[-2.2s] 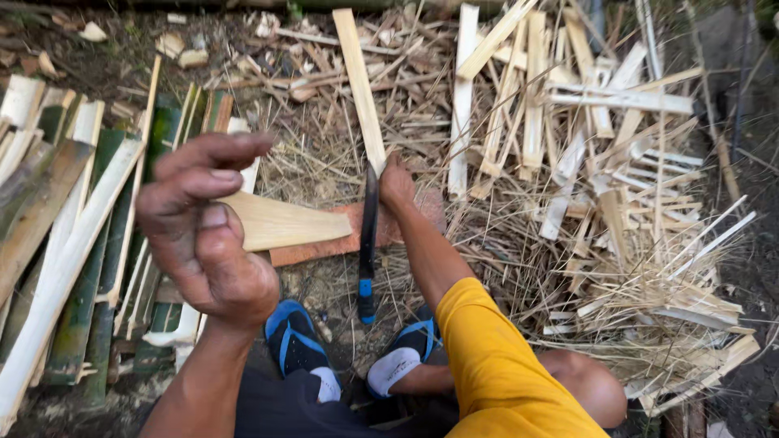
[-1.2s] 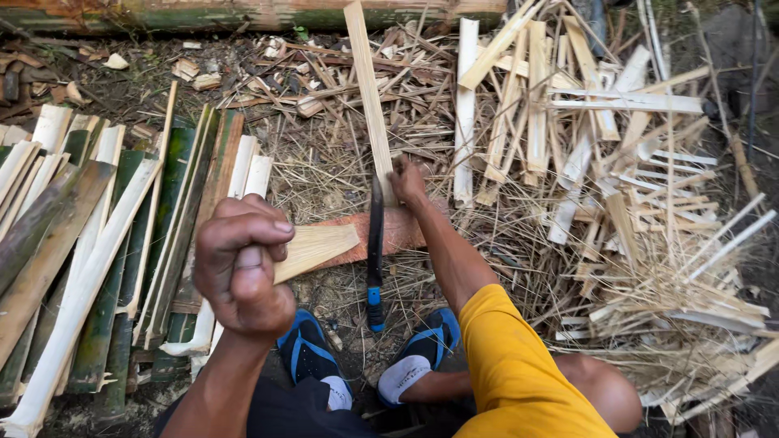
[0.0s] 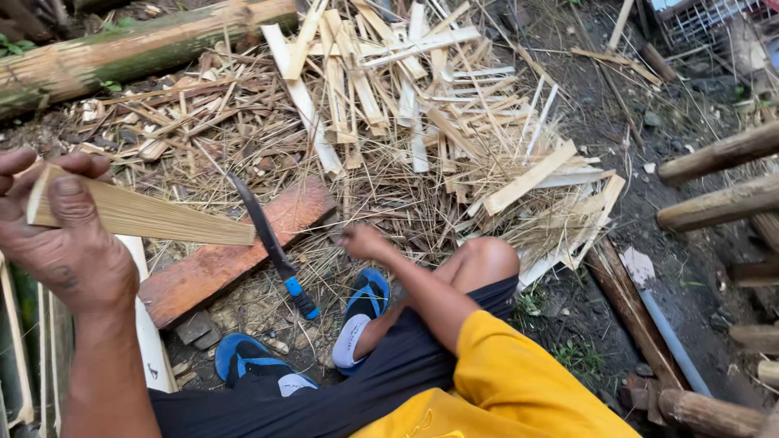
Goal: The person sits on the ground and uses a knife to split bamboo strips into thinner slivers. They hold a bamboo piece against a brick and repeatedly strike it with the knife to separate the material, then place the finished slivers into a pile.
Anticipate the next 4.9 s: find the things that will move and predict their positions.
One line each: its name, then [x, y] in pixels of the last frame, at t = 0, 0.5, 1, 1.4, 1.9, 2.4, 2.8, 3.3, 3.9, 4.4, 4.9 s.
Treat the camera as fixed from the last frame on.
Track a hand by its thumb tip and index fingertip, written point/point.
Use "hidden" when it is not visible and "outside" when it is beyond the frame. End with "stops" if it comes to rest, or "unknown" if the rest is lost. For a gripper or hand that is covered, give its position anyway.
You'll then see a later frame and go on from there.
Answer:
knife with blue and black handle: [273, 247] [290, 243] [266, 250] [114, 292] [257, 261] [158, 271] [258, 262] [118, 263] [163, 248] [163, 250] [241, 255]
bamboo slat with olive-brown skin: [140, 215] [164, 220] [118, 265] [121, 282] [106, 281] [86, 272] [91, 276] [100, 268] [100, 269] [88, 268] [85, 253]
left hand: [75, 183]/[56, 176] [115, 178]/[93, 185] [89, 230]/[66, 241] [117, 259]/[90, 255] [68, 254]/[54, 252] [5, 248]/[1, 253] [5, 247]/[9, 242] [74, 248]/[53, 222] [56, 227]/[34, 231] [25, 227]/[8, 237] [13, 229]/outside
right hand: [341, 243]/[343, 238] [305, 282]/[310, 275] [311, 271]/[316, 272] [250, 314]/[250, 313] [296, 274]/[308, 279] [232, 300]/[241, 297] [293, 278]/[304, 280] [247, 300]/[253, 308] [258, 283]/[271, 293] [240, 285]/[251, 287] [282, 275]/[292, 278]

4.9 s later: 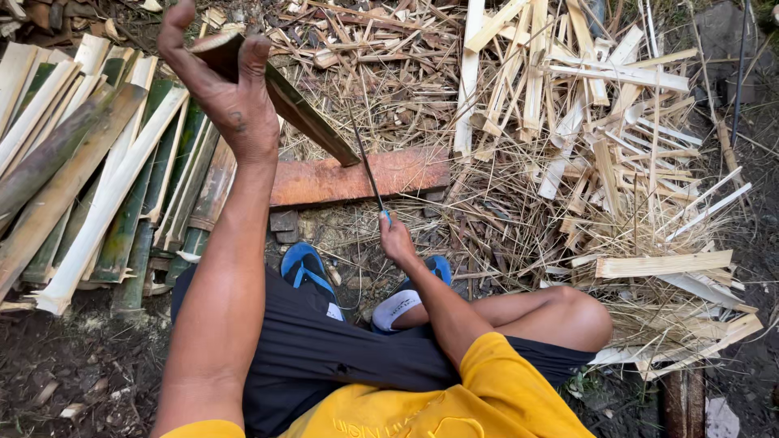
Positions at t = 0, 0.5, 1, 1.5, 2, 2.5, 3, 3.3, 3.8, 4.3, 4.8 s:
knife with blue and black handle: [370, 176] [397, 205] [383, 175] [316, 142] [365, 180] [366, 174] [331, 140] [365, 175] [340, 135] [375, 183] [347, 189]
bamboo slat with olive-brown skin: [292, 107] [312, 116] [306, 88] [227, 153] [213, 153] [236, 153] [245, 143] [231, 158] [224, 154] [247, 147] outside
left hand: [267, 58]/[203, 35] [286, 73]/[262, 49] [342, 114]/[335, 104] [188, 60]/[224, 59] [178, 48]/[220, 43] [199, 56]/[236, 60] [307, 86]/[263, 31] [296, 75]/[266, 42] [279, 51]/[243, 29] [233, 39]/[189, 26] [237, 186]/[220, 147]
right hand: [382, 213]/[386, 221] [403, 220]/[403, 233] [398, 218]/[396, 236] [353, 216]/[358, 224] [381, 220]/[382, 238] [382, 215]/[385, 233] [368, 215]/[366, 230] [383, 213]/[386, 230] [374, 207]/[377, 218] [392, 224]/[393, 234] [363, 218]/[373, 233]

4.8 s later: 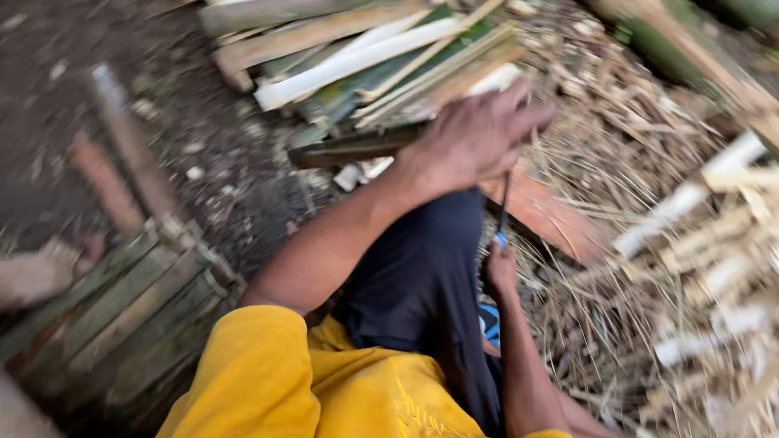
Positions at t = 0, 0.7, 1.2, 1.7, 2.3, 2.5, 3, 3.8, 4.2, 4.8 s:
knife with blue and black handle: [504, 209] [520, 166] [520, 163] [520, 193] [517, 214] [527, 217] [674, 233] [742, 242] [742, 237] [709, 210]
bamboo slat with olive-brown skin: [363, 146] [144, 369] [149, 367] hidden hidden hidden hidden hidden hidden hidden
bamboo slat with dark green skin: [455, 133] [455, 133] [455, 133] [455, 133] [495, 78] [497, 57] [647, 127] [600, 231] stops
left hand: [510, 147]/[541, 114] [253, 287]/[261, 272] [290, 287]/[288, 276] [425, 172]/[430, 159] [441, 129]/[436, 117] [516, 93]/[500, 48] [664, 181]/[687, 111] [610, 270]/[679, 229] [617, 274]/[689, 230] [622, 265]/[680, 219]
right hand: [495, 241]/[488, 258] [481, 248]/[477, 255] [485, 247]/[481, 247] [499, 254]/[493, 246] [511, 248]/[497, 259] [521, 255]/[506, 264] [597, 297]/[609, 290] [659, 336]/[687, 296] [654, 336]/[694, 305] [656, 329]/[693, 313]

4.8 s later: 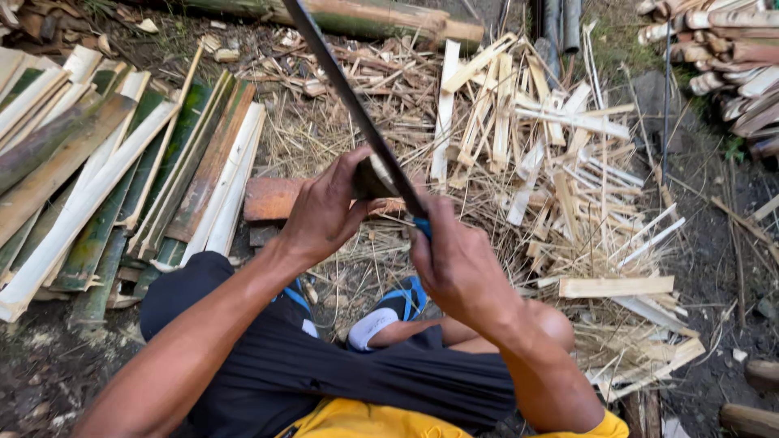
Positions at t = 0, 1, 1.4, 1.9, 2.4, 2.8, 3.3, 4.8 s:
knife with blue and black handle: [365, 128] [368, 106] [338, 99] [346, 132] [357, 176] [343, 167] [367, 171] [363, 180]
bamboo slat with dark green skin: [371, 179] [366, 155] [371, 130] [391, 119] [376, 126] [327, 140] [339, 68] hidden
tan flat bamboo strip: hidden hidden [407, 86] [443, 49] [404, 100] [432, 130] [376, 107] [406, 102]
left hand: [382, 197]/[369, 143] [322, 13]/[267, 47] outside/[256, 27] [312, 56]/[282, 85] [337, 98]/[345, 63] [311, 65]/[314, 67] [345, 75]/[327, 30] [339, 70]/[327, 31]
right hand: [416, 228]/[423, 199] [425, 188]/[440, 177] [411, 192]/[425, 182] [402, 201]/[411, 194] [369, 212]/[380, 207] [341, 216]/[350, 216] [361, 205]/[372, 191] [359, 200]/[370, 192]

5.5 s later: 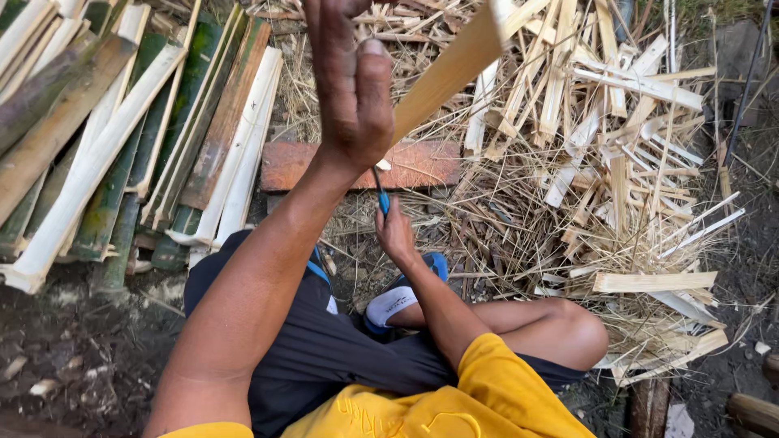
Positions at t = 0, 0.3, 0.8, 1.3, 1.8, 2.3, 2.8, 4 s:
knife with blue and black handle: [379, 189] [395, 182] [395, 182] [395, 182] [395, 182] [390, 159] [397, 156] [369, 149]
bamboo slat with dark green skin: hidden hidden [375, 101] [467, 144] [440, 134] [339, 110] [363, 135] [332, 117]
tan flat bamboo strip: [444, 75] [404, 74] [473, 83] [767, 315] [636, 329] stops
left hand: [372, 51]/[376, 2] [367, 63]/[380, 12] [350, 48]/outside [467, 86]/[491, 68] [433, 73]/[438, 39] [305, 32]/[299, 15] [382, 92]/[359, 74] [301, 46]/[289, 45]
right hand: [379, 211]/[391, 205] [387, 172]/[413, 150] [462, 162]/[486, 148] [650, 297]/[666, 314] [448, 211]/[451, 203] [390, 223]/[408, 222] [412, 228]/[401, 219] [375, 206]/[373, 215]

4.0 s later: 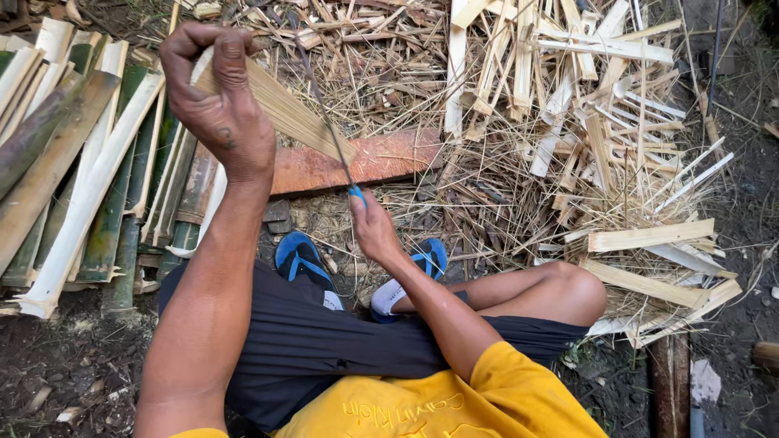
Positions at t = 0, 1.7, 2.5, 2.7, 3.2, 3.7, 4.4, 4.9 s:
knife with blue and black handle: [333, 140] [363, 177] [342, 132] [351, 144] [366, 175] [423, 154] [306, 134] [341, 159]
bamboo slat with dark green skin: [282, 109] [308, 113] [297, 105] [292, 98] [273, 71] [289, 46] [266, 106] [248, 119]
left hand: [236, 44]/[227, 46] [285, 56]/[259, 21] [275, 44]/[254, 41] [262, 37]/[238, 28] [302, 101]/[294, 88] [308, 79]/[286, 69] [204, 51]/[235, 32] [150, 47]/[205, 47]
right hand: [358, 199]/[359, 209] [384, 212]/[389, 225] [363, 195]/[364, 209] [374, 195]/[376, 208] [392, 209]/[390, 220] [432, 190]/[426, 206] [353, 204]/[349, 214] [367, 201]/[371, 220]

